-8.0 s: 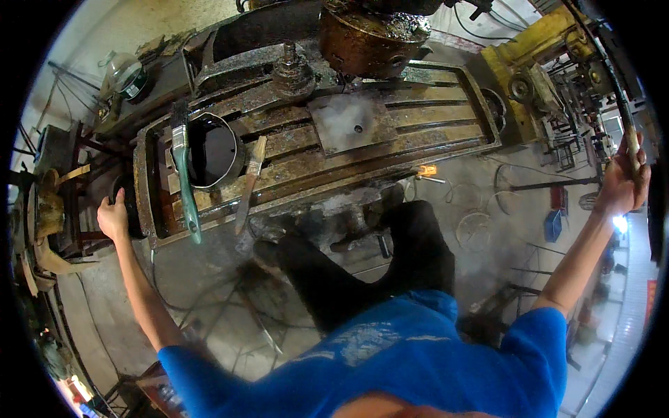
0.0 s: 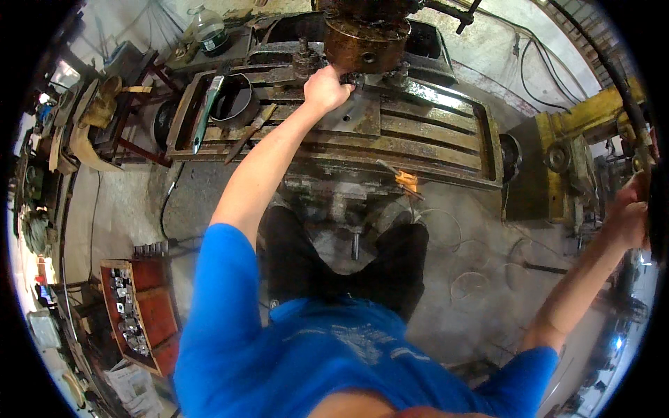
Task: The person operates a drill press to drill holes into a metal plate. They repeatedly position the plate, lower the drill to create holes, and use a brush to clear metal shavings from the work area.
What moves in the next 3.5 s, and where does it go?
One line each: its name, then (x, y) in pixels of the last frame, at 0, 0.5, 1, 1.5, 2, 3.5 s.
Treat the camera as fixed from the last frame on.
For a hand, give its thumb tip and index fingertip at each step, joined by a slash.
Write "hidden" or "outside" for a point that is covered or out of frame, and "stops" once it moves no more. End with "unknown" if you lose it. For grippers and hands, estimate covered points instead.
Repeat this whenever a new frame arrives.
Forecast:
left hand: (352, 85)/(337, 87) (354, 86)/(340, 78) (354, 89)/(341, 81) (353, 89)/(346, 77) (352, 88)/(343, 76) (158, 172)/(157, 160)

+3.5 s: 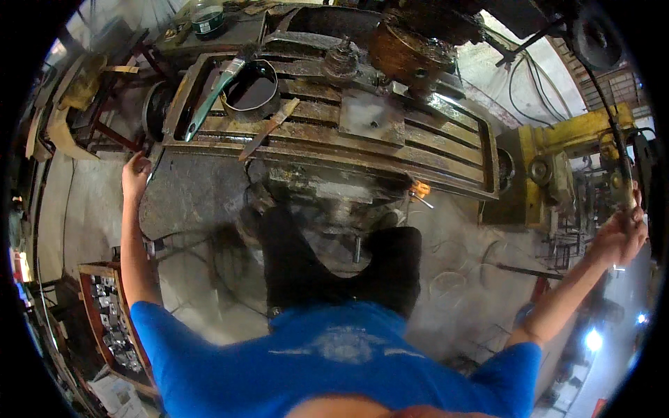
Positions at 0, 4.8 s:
long feed lever with pale grip: (627, 180) (618, 192)
left hand: (145, 164)/(144, 150) (372, 90)/(361, 87)
right hand: (640, 229)/(637, 218) (625, 224)/(623, 216)

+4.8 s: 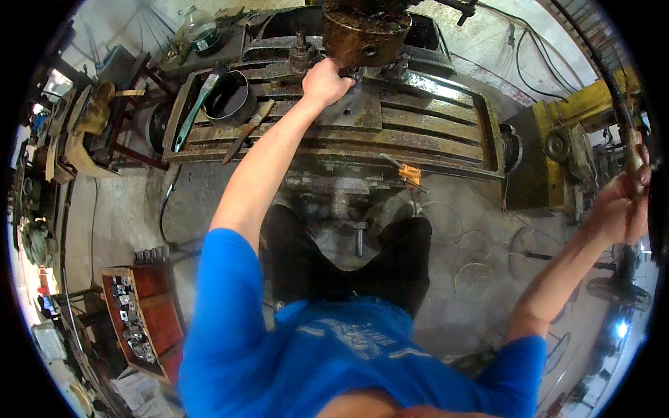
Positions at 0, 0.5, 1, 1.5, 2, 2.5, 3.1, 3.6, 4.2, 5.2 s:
long feed lever with pale grip: (631, 146) (634, 144) (640, 148) (620, 143) (622, 139) (623, 132) (625, 137) (625, 138) (628, 140) (632, 146)
small steel lock lever: hidden hidden hidden hidden (290, 174) (265, 170) (275, 169) (312, 167) (288, 174) (298, 176)
left hand: (350, 80)/(340, 79) (352, 80)/(343, 71) (353, 81)/(344, 71) (290, 153)/(294, 143) (278, 167)/(290, 174) (269, 169)/(269, 177) (273, 166)/(298, 168) (303, 158)/(311, 165) (305, 167)/(301, 176) (418, 188)/(413, 201)
right hand: (645, 188)/(642, 177) (637, 194)/(637, 182) (632, 188)/(632, 186) (623, 184)/(626, 184) (623, 177)/(628, 177) (624, 170)/(628, 167) (632, 177)/(640, 166) (628, 175)/(636, 168) (632, 169)/(635, 156) (627, 180)/(634, 183)

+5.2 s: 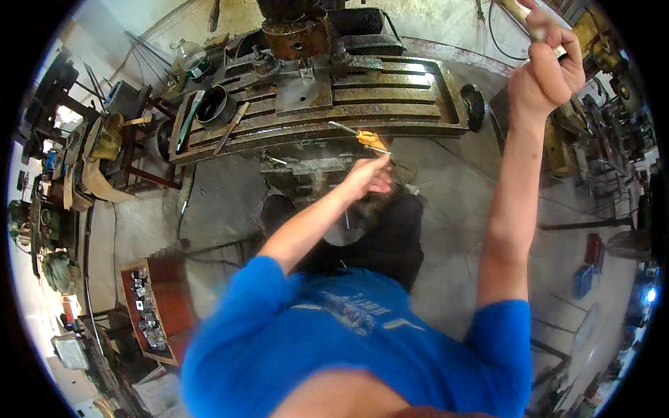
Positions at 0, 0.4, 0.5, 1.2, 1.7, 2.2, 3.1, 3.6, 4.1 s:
long feed lever with pale grip: (523, 8) (515, 11) (517, 15) (534, 29) (512, 7) (507, 14) (497, 17) (488, 29) (486, 39)
left hand: (384, 154)/(386, 169) (379, 159)/(373, 164) (369, 162)/(360, 163) (360, 153)/(356, 159) (345, 171)/(344, 169) (183, 144)/(172, 126) (209, 193)/(204, 184) (219, 202)/(216, 193) (207, 214)/(204, 207)
right hand: (544, 47)/(547, 41) (542, 46)/(547, 40) (543, 49)/(549, 42) (533, 41)/(541, 35) (543, 52)/(549, 42) (536, 62)/(546, 58) (542, 65)/(539, 57) (515, 83)/(523, 78) (508, 88)/(512, 89)

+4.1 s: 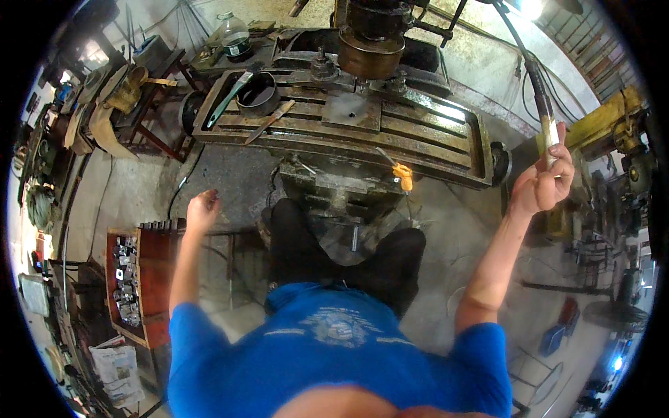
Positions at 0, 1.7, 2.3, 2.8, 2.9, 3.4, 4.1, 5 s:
orange air blow gun: (403, 176) (403, 176) (403, 175) (396, 169) (391, 150) (380, 151) (414, 216) (389, 118)
small metal block with hole: hidden hidden hidden (186, 196) (210, 186) (276, 162) (345, 115) (358, 109)
left hand: (217, 201)/(215, 193) (138, 269)/(137, 271) (116, 265)/(119, 267) (172, 197)/(178, 191) (197, 186)/(203, 179) (268, 161)/(273, 158) (350, 130)/(343, 119) (356, 117)/(355, 105)
right hand: (547, 168)/(550, 170) (622, 148)/(626, 134) (402, 193)/(402, 185) (418, 194)/(420, 173) (413, 174)/(421, 166) (405, 179)/(409, 174) (435, 240)/(436, 233) (404, 136)/(410, 135)

